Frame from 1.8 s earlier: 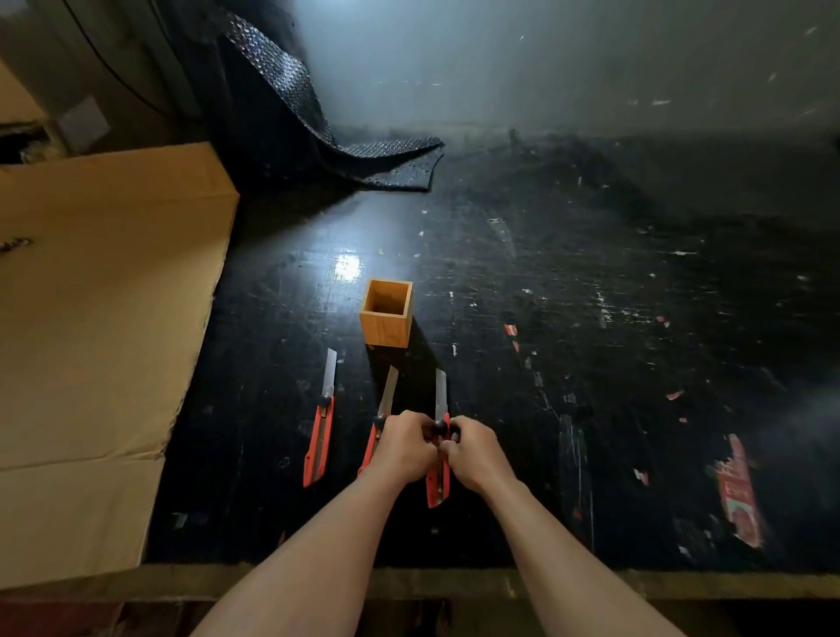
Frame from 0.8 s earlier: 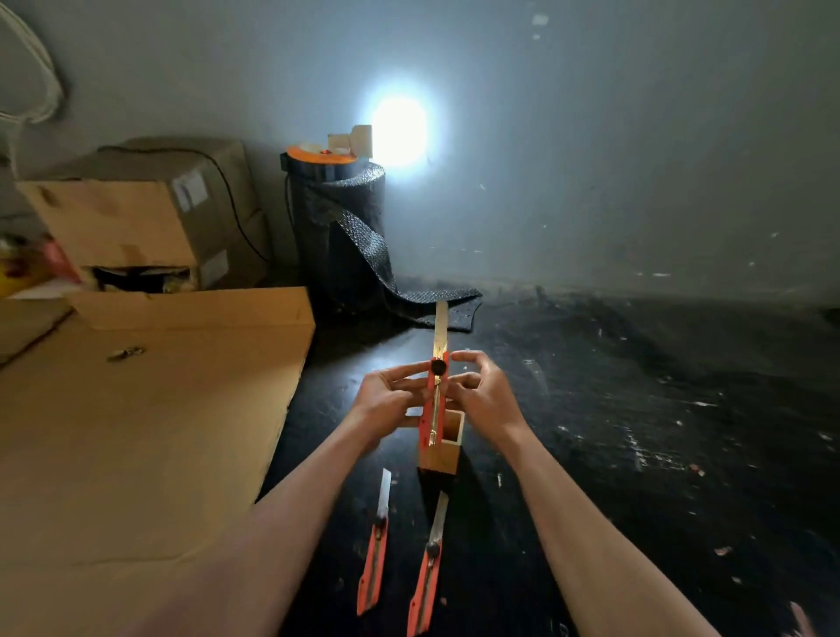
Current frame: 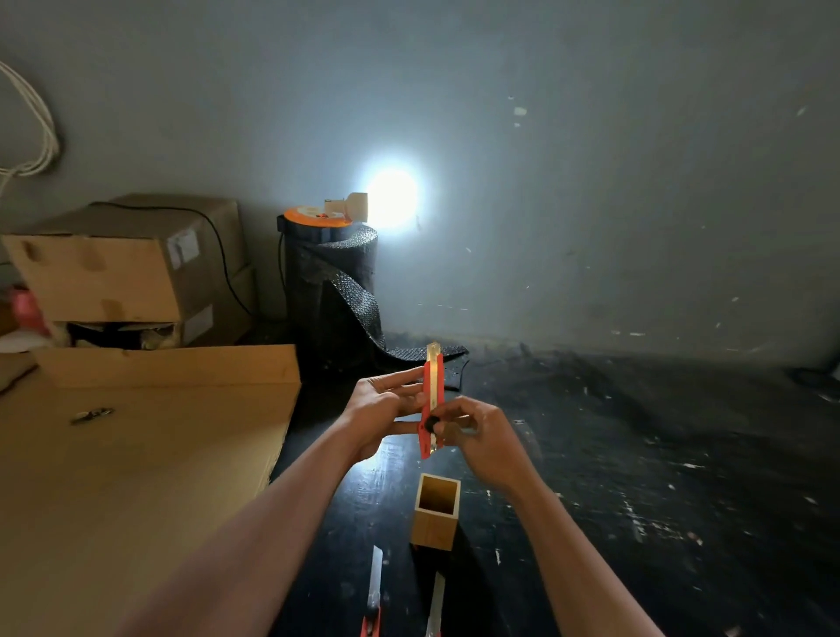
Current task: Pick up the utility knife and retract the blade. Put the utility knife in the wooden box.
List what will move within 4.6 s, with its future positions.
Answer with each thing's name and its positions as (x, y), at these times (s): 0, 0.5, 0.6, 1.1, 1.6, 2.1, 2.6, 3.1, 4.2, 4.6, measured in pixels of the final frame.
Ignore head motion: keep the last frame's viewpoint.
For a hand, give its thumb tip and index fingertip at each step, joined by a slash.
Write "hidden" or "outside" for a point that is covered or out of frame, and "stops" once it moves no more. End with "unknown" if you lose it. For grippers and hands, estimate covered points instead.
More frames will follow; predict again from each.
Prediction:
red utility knife: (430, 401) (439, 389) (438, 388) (441, 387) (443, 388) (455, 413) (450, 465) (448, 472) (452, 484) (452, 484)
red utility knife: (433, 623) (433, 623) (433, 623) (433, 623) (433, 623) (433, 623) (433, 623) (433, 623) outside (449, 636)
left hand: (426, 400)/(433, 378) (432, 390)/(441, 364) (432, 385)/(439, 362) (435, 387)/(442, 360) (436, 388)/(440, 362) (420, 434)/(429, 414) (440, 516)/(420, 460) (446, 519)/(425, 469) outside outside/(438, 607)
right hand: (438, 421)/(432, 414) (431, 422)/(441, 406) (433, 425)/(434, 402) (436, 420)/(440, 405) (438, 420)/(443, 409) (463, 423)/(459, 398) (454, 463)/(452, 460) (458, 474)/(451, 469) outside outside/(446, 626)

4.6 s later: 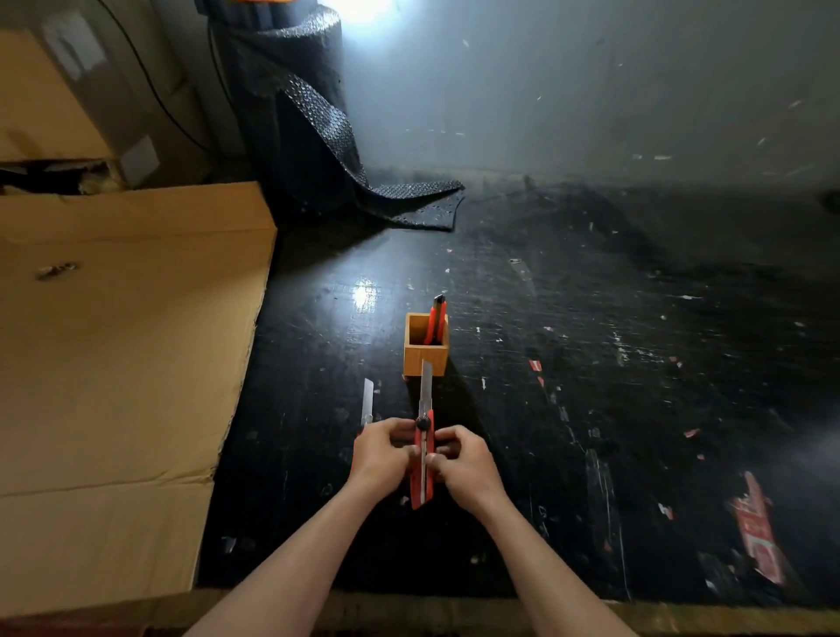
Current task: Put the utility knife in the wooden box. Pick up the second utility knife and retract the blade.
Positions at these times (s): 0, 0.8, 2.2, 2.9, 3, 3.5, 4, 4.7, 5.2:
red utility knife: (423, 453) (434, 258) (454, 209) (456, 178) (454, 177) (449, 179) (444, 187) (438, 269) (431, 316)
left hand: (417, 449)/(422, 426) (418, 266)/(433, 217) (440, 222)/(449, 181) (442, 194)/(449, 148) (442, 192)/(450, 147) (436, 196)/(442, 151) (432, 205)/(438, 161) (417, 295)/(409, 266) (421, 344)/(408, 310)
right hand: (428, 455)/(428, 440) (444, 223)/(439, 191) (457, 253)/(451, 237) (451, 226)/(454, 210) (449, 224)/(453, 204) (442, 226)/(446, 205) (439, 233)/(442, 216) (444, 259)/(444, 248) (440, 316)/(437, 313)

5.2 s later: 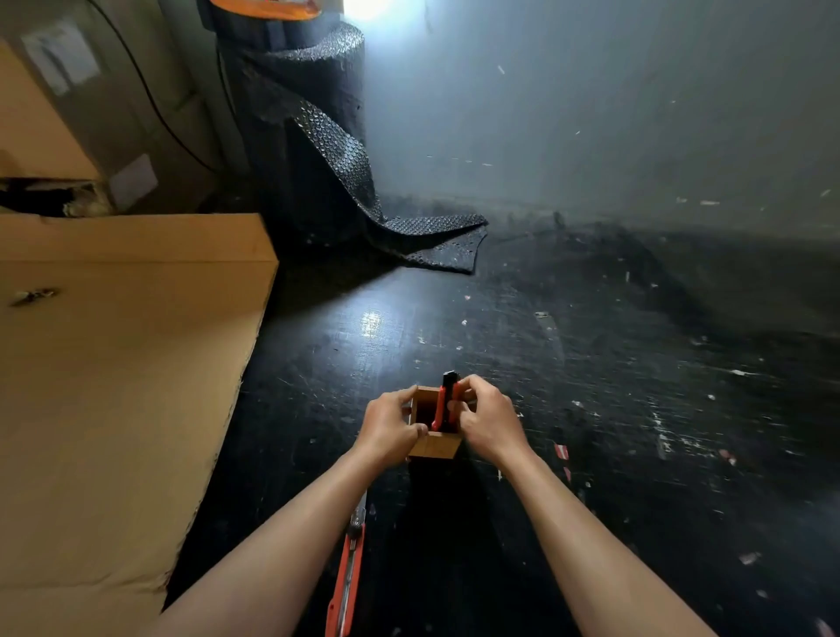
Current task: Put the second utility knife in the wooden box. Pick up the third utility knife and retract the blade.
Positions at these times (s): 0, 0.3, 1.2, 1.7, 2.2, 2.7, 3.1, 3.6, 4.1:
red utility knife: (348, 571) (348, 571) (324, 616) (323, 622) (342, 557) (415, 477) (468, 430) (460, 409) (472, 404)
left hand: (429, 430)/(416, 383) (427, 428)/(415, 382) (353, 545)/(358, 513) (347, 600)/(355, 569) (369, 498)/(378, 458) (420, 390)/(438, 329) (427, 365)/(464, 294) (428, 348)/(456, 281) (444, 341)/(463, 286)
right hand: (454, 401)/(451, 398) (460, 405)/(451, 404) (383, 538)/(387, 517) (347, 595)/(348, 575) (384, 500)/(389, 478) (449, 347)/(462, 307) (486, 275)/(479, 253) (465, 315)/(457, 293) (464, 337)/(458, 319)

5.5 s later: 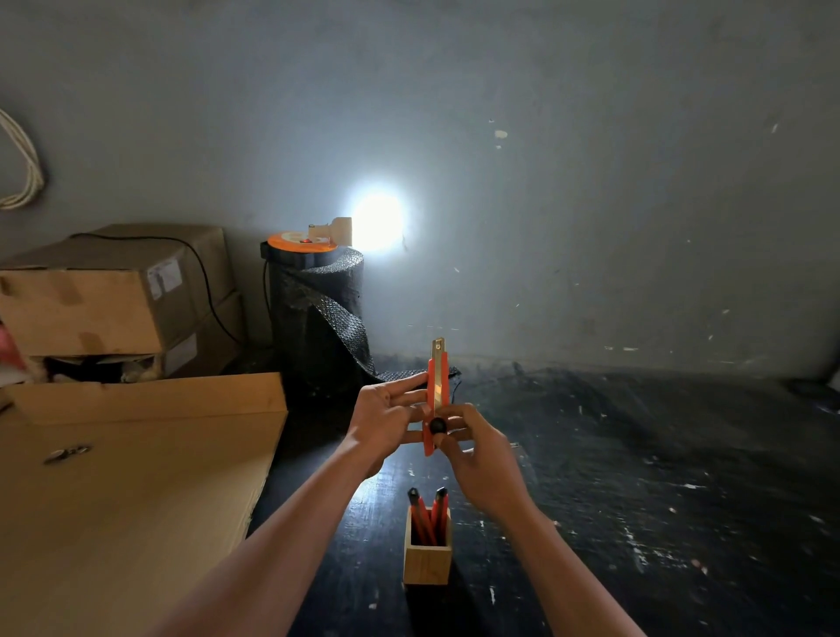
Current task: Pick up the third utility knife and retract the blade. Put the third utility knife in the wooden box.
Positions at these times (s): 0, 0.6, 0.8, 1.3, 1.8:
red utility knife: (437, 395) (435, 407) (437, 409) (438, 451) (438, 509)
left hand: (429, 413)/(434, 380) (430, 424)/(435, 389) (430, 425)/(435, 392) (408, 465)/(409, 446) (425, 546)/(416, 511)
right hand: (435, 432)/(436, 416) (433, 441)/(435, 425) (432, 444)/(438, 436) (442, 454)/(440, 446) (440, 515)/(438, 511)

